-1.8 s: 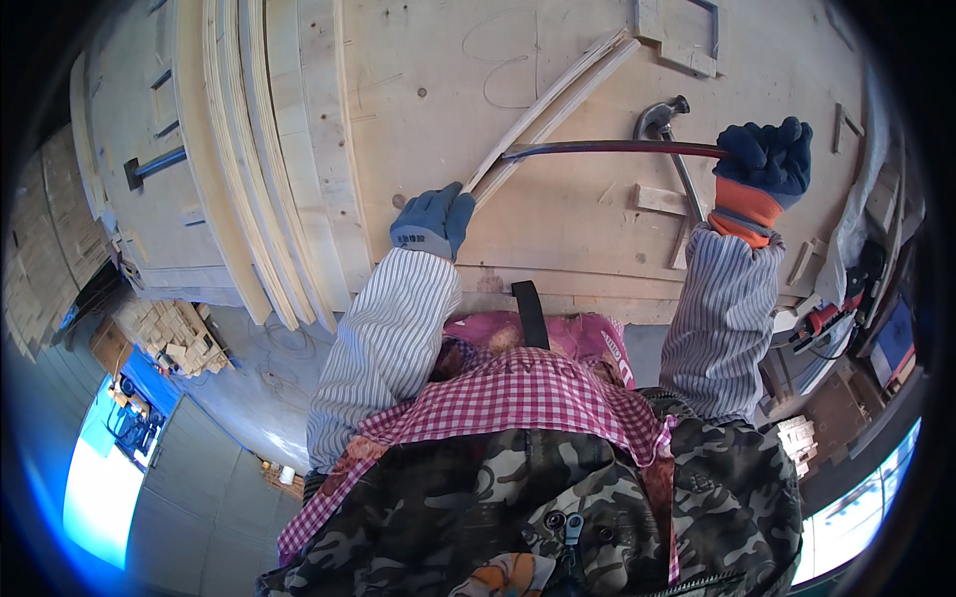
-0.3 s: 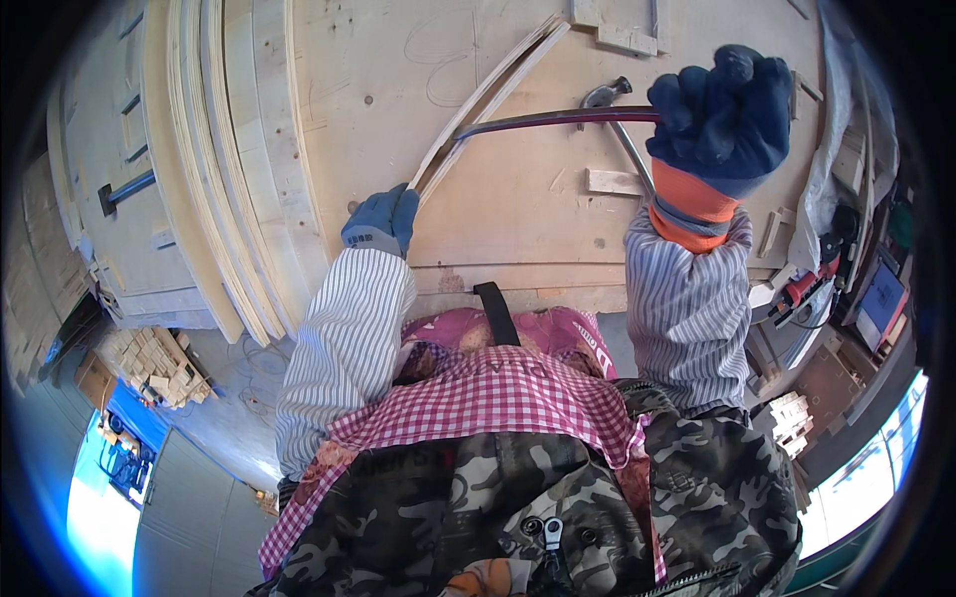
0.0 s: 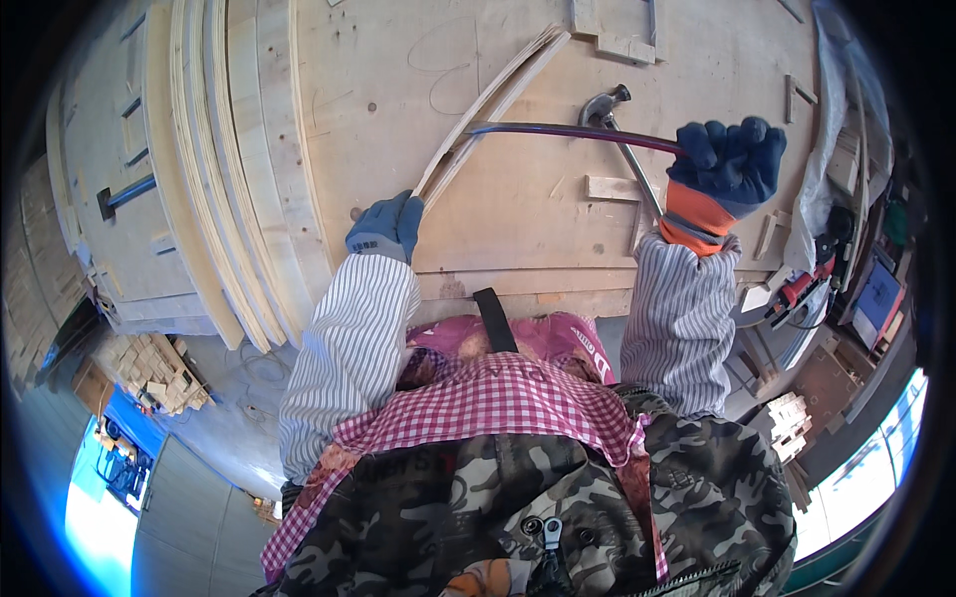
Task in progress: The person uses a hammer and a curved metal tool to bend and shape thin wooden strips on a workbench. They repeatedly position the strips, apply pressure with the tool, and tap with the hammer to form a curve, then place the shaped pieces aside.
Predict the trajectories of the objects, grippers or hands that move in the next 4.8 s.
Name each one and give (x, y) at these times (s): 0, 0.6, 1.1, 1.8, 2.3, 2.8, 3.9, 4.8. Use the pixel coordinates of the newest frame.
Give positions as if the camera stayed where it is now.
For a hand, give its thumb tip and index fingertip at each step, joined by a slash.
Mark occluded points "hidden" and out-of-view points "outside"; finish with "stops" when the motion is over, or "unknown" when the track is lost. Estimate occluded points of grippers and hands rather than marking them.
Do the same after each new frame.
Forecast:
dark red metal pry bar: (609, 136) (670, 55) (644, 8) (682, 86) outside (643, 29) (720, 56) (676, 37)
joined pair of thin plywood strips: (460, 143) (464, 135) (465, 143) (459, 151) (460, 110) (457, 133) (484, 154) (482, 147)
left hand: (411, 205)/(404, 196) (416, 198)/(407, 193) (416, 206)/(407, 198) (408, 222)/(396, 207) (429, 144)/(394, 125) (432, 157)/(417, 145) (467, 197)/(441, 168) (454, 180)/(435, 154)
right hand: (765, 143)/(756, 147) (820, 54)/(799, 31) unknown

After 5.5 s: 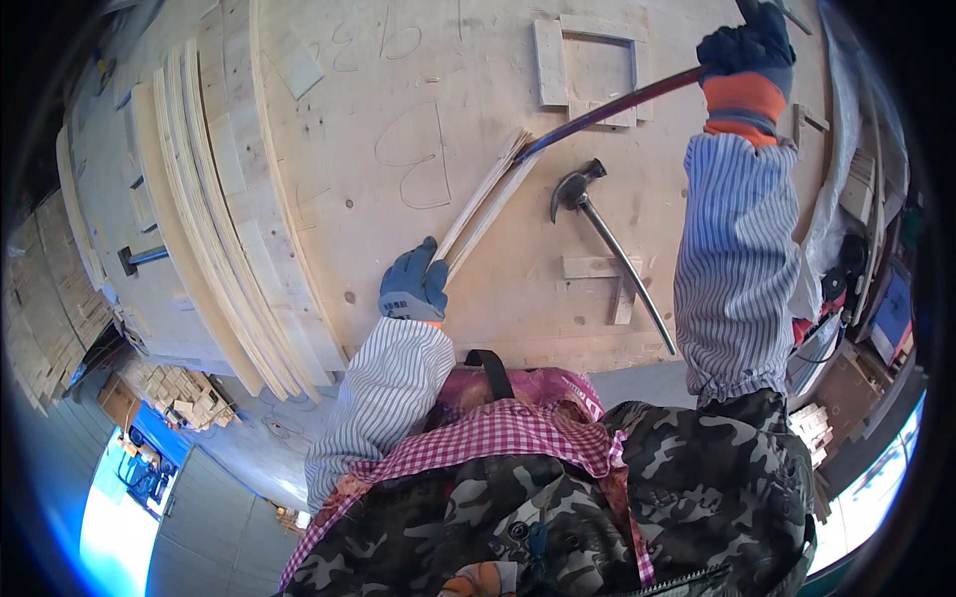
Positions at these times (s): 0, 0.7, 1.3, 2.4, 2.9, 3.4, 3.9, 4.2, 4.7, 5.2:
dark red metal pry bar: (639, 96) (614, 73) (653, 123) (641, 109) (505, 146) (558, 86) (589, 52) (489, 46) (637, 162) (605, 154)
joined pair of thin plywood strips: (466, 231) (466, 221) (469, 230) (469, 218) (469, 215) (468, 228) (478, 216) (479, 226) (475, 214) (470, 216)
left hand: (434, 265)/(430, 239) (438, 253)/(427, 235) (441, 267)/(430, 246) (439, 254)/(428, 237) (443, 243)/(430, 228) (453, 246)/(438, 231) (450, 245)/(435, 229) (454, 253)/(437, 235) (447, 243)/(433, 228) (443, 245)/(432, 231)
right hand: (768, 19)/outside outside (791, 77)/(762, 53) (775, 76)/(784, 61) outside (208, 70)/(230, 76) outside outside (803, 155)/(830, 106) (749, 83)/(743, 35)

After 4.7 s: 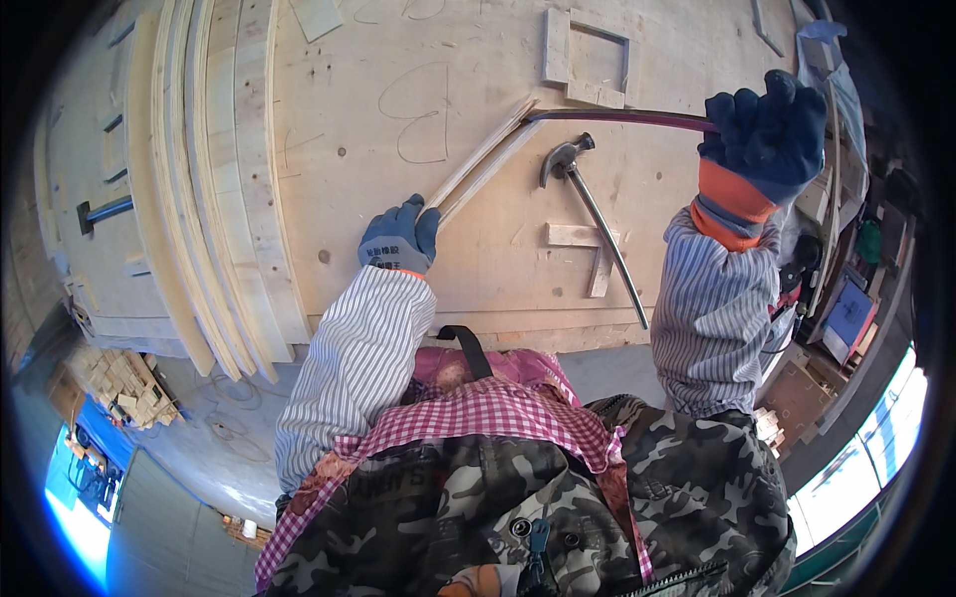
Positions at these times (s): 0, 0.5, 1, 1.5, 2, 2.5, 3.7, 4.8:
dark red metal pry bar: (650, 118) (621, 111) (617, 89) (647, 135) (632, 196) (565, 213) (764, 258) (540, 431)
joined pair of thin plywood strips: (459, 187) (454, 188) (454, 191) (453, 198) (452, 191) (393, 255) (424, 235) (336, 217)
left hand: (429, 213)/(413, 198) (424, 214)/(413, 201) (422, 217)/(412, 204) (423, 232)/(407, 208) (444, 231)/(410, 194) (368, 348)/(327, 321) (362, 393)/(336, 351) (347, 308)/(355, 316)
right hand: (782, 118)/(803, 82) (742, 66)/(739, 32) (754, 27)/(722, 12) (752, 147)/(785, 128) (735, 232)/(712, 210) (593, 255)/(584, 233) (909, 289)/(856, 254) (616, 452)/(580, 434)

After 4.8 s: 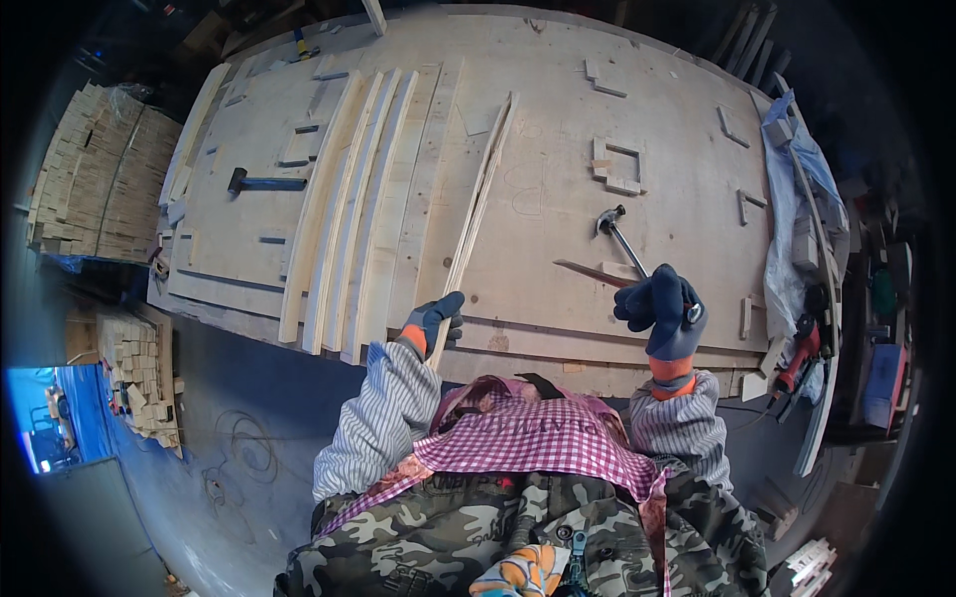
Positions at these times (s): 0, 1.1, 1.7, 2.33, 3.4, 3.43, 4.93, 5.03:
dark red metal pry bar: (612, 281) (575, 241) (568, 257) (564, 254) (531, 209) (530, 207) (518, 128) (526, 129)
joined pair of thin plywood strips: (472, 224) (509, 251) (520, 236) (516, 230) (502, 215) (501, 214) (506, 178) (506, 180)
left hand: (457, 294)/(456, 314) (513, 282)/(502, 293) (513, 345)/(479, 313) (523, 370)/(490, 340) (500, 359)/(472, 333) (500, 361)/(468, 333) (498, 275)/(486, 261) (497, 276)/(485, 261)
right hand: (665, 273)/(641, 291) (607, 269)/(591, 272) (572, 281)/(567, 286) (577, 265)/(569, 271) (552, 216)/(539, 214) (551, 216)/(539, 215) (530, 99)/(510, 90) (536, 83)/(540, 103)

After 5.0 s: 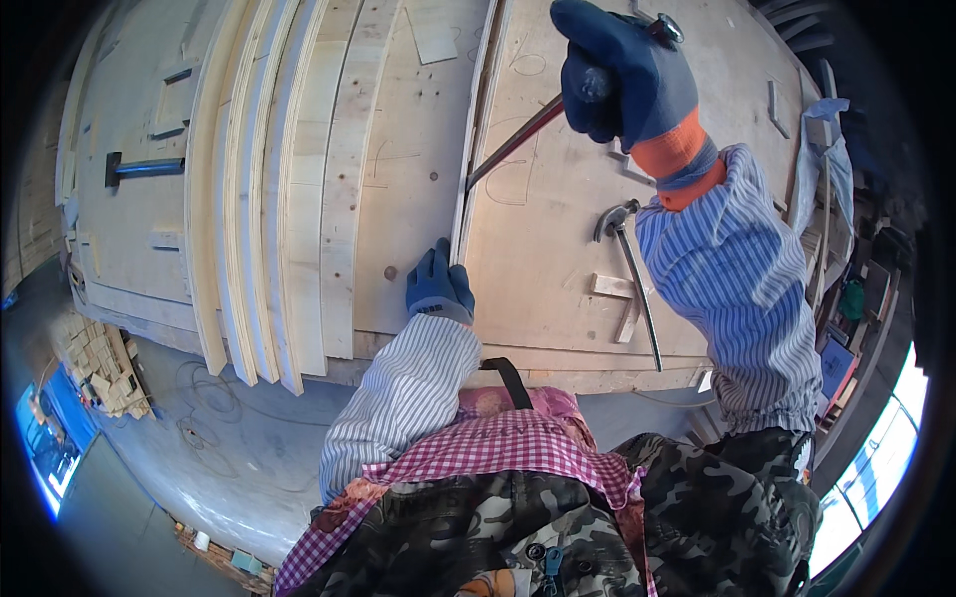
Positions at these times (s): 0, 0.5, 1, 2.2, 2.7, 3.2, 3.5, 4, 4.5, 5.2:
dark red metal pry bar: (544, 116) (585, 125) (596, 143) (537, 104) (576, 103) (515, 144) (514, 160) (564, 145) (624, 136) (627, 169)
joined pair of thin plywood strips: (476, 122) (468, 146) (471, 151) (477, 122) (480, 143) (466, 132) (470, 136) (477, 151) (461, 161) (457, 171)
left hand: (456, 267)/(440, 240) (451, 283)/(438, 253) (453, 278)/(435, 254) (448, 272)/(439, 245) (454, 280)/(441, 252) (448, 272)/(434, 242) (463, 237)/(417, 209) (489, 90)/(439, 77) (476, 96)/(456, 92) (469, 98)/(462, 84)
right hand: (586, 27)/(584, 71) (677, 92)/(658, 48) (679, 115)/(675, 80) outside/(577, 58) (652, 42)/(623, 9) (518, 31)/(501, 82) (526, 35)/(506, 84) (570, 120)/(571, 50) (619, 126)/(633, 63) (674, 190)/(673, 135)

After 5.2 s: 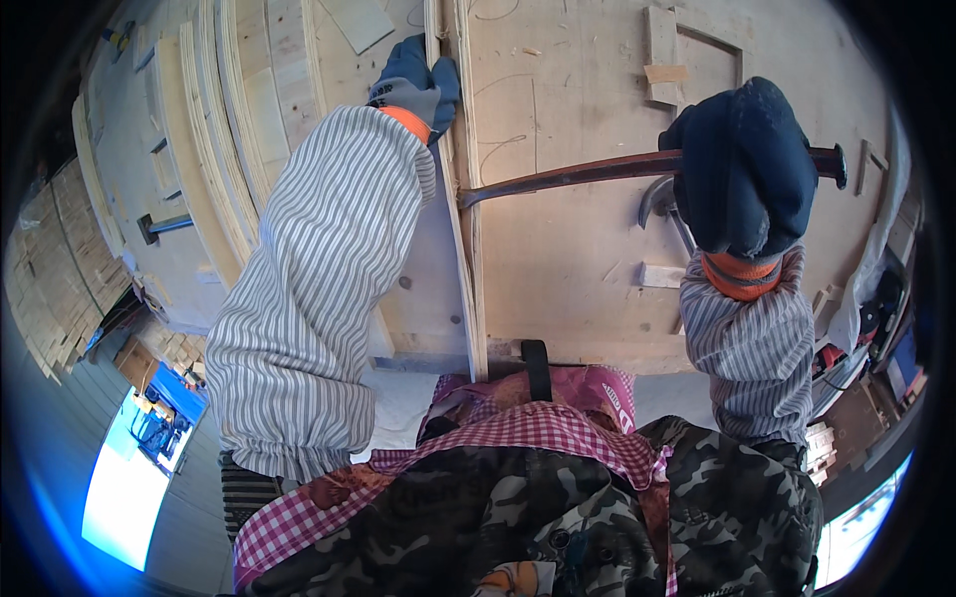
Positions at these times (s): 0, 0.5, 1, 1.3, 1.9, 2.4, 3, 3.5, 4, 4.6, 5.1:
dark red metal pry bar: (627, 167) (596, 260) (315, 386) (401, 280) (403, 265) (547, 148) (456, 271) (305, 348) (426, 239) (639, 167) (422, 313)
joined pair of thin plywood strips: (456, 149) (450, 96) (472, 124) (481, 119) (482, 118) (476, 133) (474, 138) (484, 120) (487, 131) (481, 154) (408, 316)
left hand: (444, 60)/(433, 44) (441, 63)/(414, 43) (456, 60)/(432, 45) (471, 55)/(447, 41) (471, 56)/(449, 33) (466, 61)/(447, 37) (460, 62)/(438, 43) (470, 51)/(449, 34) (471, 52)/(462, 40) (474, 74)/(447, 42) (387, 108)/(380, 79)
right hand: (714, 198)/(710, 92) (448, 267)/(424, 212) (300, 358)/(299, 327) (368, 407)/(359, 392) (377, 440)/(379, 424) (777, 173)/(720, 67) (698, 340)/(658, 49) (435, 472)/(265, 244) (641, 343)/outside (841, 138)/(798, 161) (316, 97)/(397, 221)

